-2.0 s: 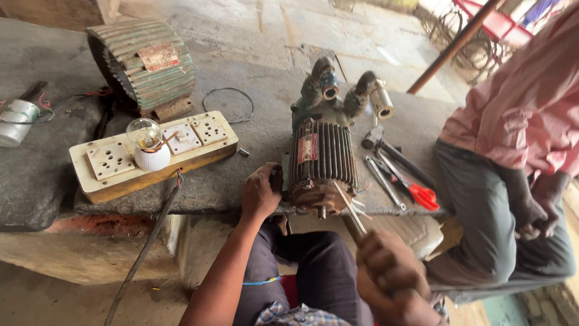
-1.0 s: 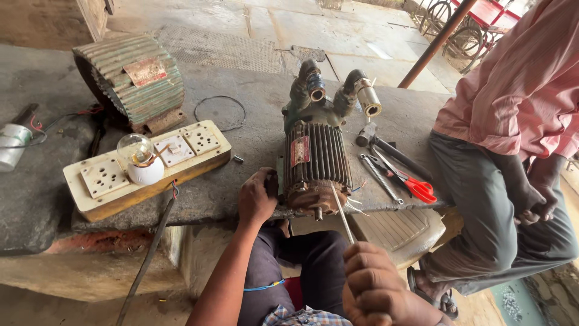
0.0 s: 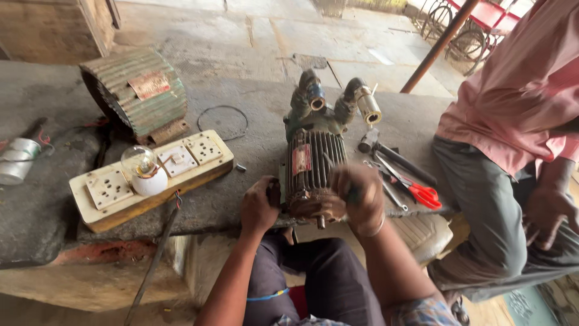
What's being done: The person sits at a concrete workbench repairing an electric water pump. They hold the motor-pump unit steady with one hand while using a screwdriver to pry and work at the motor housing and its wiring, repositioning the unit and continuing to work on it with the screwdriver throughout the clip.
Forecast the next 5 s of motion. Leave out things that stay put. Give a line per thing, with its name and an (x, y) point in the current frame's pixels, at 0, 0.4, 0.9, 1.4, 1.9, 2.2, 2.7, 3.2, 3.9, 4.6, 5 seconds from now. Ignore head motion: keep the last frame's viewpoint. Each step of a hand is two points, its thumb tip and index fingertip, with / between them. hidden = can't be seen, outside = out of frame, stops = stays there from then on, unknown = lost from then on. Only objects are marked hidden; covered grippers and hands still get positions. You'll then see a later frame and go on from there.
green-handled screwdriver: (338, 172) (384, 238) (361, 234) (341, 227) (343, 220) (332, 207) (330, 233) (332, 197) (337, 175) (328, 162) (338, 147)
left hand: (275, 183)/(274, 179) (277, 185)/(275, 181) (276, 185)/(275, 182) (272, 186)/(272, 183) (269, 182)/(267, 178) (354, 278)/(347, 251) (370, 321)/(350, 287) (366, 246)/(353, 247) (357, 184)/(352, 190) (353, 177)/(343, 186) (362, 152)/(352, 167)
right hand: (371, 188)/(349, 195) (449, 295)/(410, 283) (415, 308)/(385, 282) (372, 313)/(352, 281) (328, 293)/(338, 268) (381, 230)/(349, 222) (345, 269)/(337, 261) (318, 266)/(317, 259) (319, 264)/(321, 264) stops

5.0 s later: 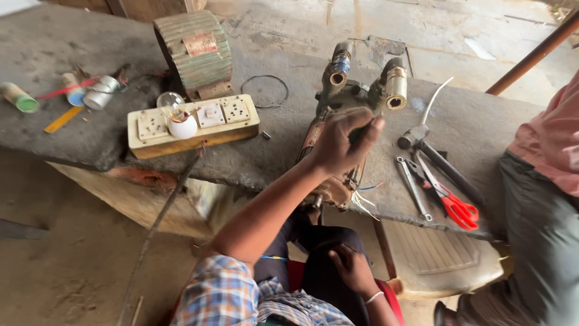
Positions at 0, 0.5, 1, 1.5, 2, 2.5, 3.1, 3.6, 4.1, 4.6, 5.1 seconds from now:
green-handled screwdriver: (354, 134) (347, 161) (330, 197) (342, 158) (350, 187) (340, 156) (334, 203) (337, 161) (323, 137) (328, 143) (335, 181)
left hand: (378, 144)/(366, 158) (379, 171)/(367, 186) (345, 229)/(335, 234) (360, 177)/(359, 184) (366, 177)/(361, 184) (360, 162)/(351, 167) (355, 198)/(349, 190) (345, 182)/(341, 182) (340, 140)/(333, 159) (338, 150)/(336, 168) (368, 230)/(345, 233)
right hand: (332, 254)/(336, 253) (340, 250)/(343, 248) (348, 256)/(349, 250) (344, 246)/(347, 247) (346, 243)/(349, 243) (342, 242)/(346, 244) (344, 258)/(353, 263) (387, 251)/(385, 252) (386, 248)/(382, 253) (389, 251)/(386, 254) (390, 251)/(387, 254)

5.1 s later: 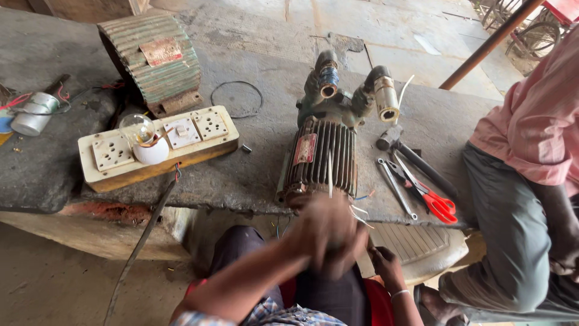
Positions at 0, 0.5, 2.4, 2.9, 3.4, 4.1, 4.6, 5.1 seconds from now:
green-handled screwdriver: (330, 196) (355, 191) (184, 291) (179, 299) (192, 305) (19, 53) (181, 202) (341, 225)
blue wire with yellow tape: hidden hidden hidden (224, 273) (209, 278) (80, 35) (151, 115) (151, 115)
left hand: (370, 244)/(346, 248) (395, 211)/(379, 218) (208, 274)/(206, 274) (199, 273)/(197, 277) (190, 307)/(192, 306) (56, 43)/(51, 51) (211, 190)/(206, 215) (352, 298)/(330, 285)

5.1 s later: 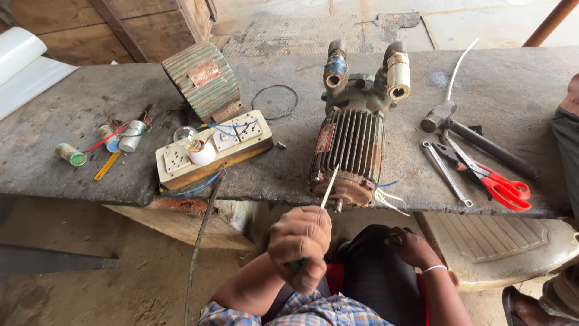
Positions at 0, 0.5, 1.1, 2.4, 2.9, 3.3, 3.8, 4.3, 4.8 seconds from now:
green-handled screwdriver: (322, 206) (336, 218) (341, 185) (332, 150) (330, 116) (322, 213) (309, 212) (325, 173) (332, 175)
left hand: (322, 269)/(315, 261) (357, 282)/(335, 276) (364, 231)/(350, 237) (352, 160)/(351, 170) (344, 110)/(345, 132) (304, 217)/(308, 236) (312, 267)/(307, 261) (373, 223)/(358, 227) (329, 214)/(345, 186)
right hand: (387, 241)/(390, 233) (384, 240)/(389, 232) (385, 239)/(389, 231) (405, 241)/(405, 235) (413, 241)/(414, 237) (415, 245)/(414, 243) (412, 250)/(412, 248) (417, 248)/(414, 240) (376, 247)/(381, 213)

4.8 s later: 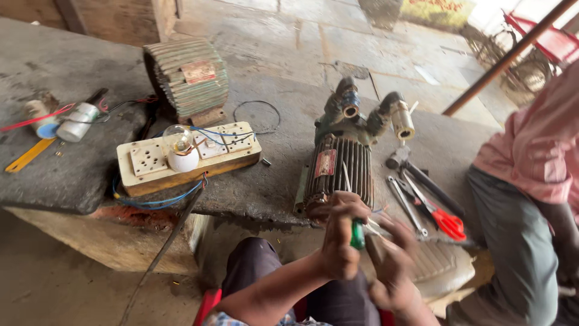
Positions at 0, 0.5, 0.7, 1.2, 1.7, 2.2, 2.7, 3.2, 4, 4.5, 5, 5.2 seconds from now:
green-handled screwdriver: (351, 201) (349, 215) (349, 173) (354, 160) (358, 138) (365, 132) hidden hidden (360, 214) (368, 209) (366, 180) (365, 169)
left hand: (349, 238)/(361, 212) (285, 256)/(287, 247) (304, 269)/(300, 268) (301, 261)/(298, 263) (302, 257)/(301, 250) (305, 257)/(304, 255) (303, 256)/(302, 254) (304, 257)/(302, 255) (305, 250)/(305, 240) (302, 246)/(302, 236) stops
right hand: (377, 271)/(383, 240) (337, 261)/(343, 256) (340, 224)/(342, 218) (351, 177)/(357, 165) (351, 132)/(347, 144) (366, 110)/(355, 134) (352, 105)/(340, 120) (375, 122)/(364, 138) (377, 211)/(366, 220) (386, 220)/(375, 220) (404, 187)/(382, 191) (395, 193)/(380, 190)

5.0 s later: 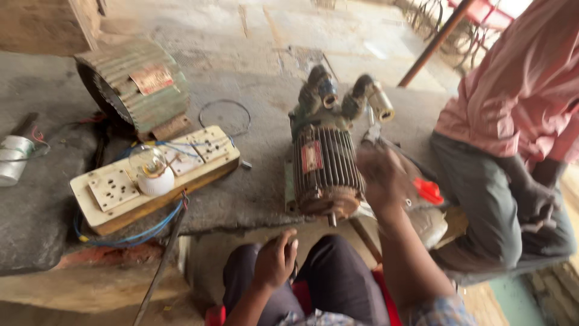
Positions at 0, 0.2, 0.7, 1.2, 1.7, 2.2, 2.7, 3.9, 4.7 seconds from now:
green-handled screwdriver: (349, 165) (346, 154) (354, 234) (338, 219) (350, 190) (345, 167) (340, 153) (352, 236) (337, 179)
right hand: (389, 166)/(367, 174) (379, 173)/(365, 173) (348, 275)/(356, 272) (333, 247)/(331, 250) (337, 171)/(335, 179) (354, 195)/(358, 197) (350, 167)/(352, 163) (376, 294)/(367, 290) (343, 201)/(345, 194)

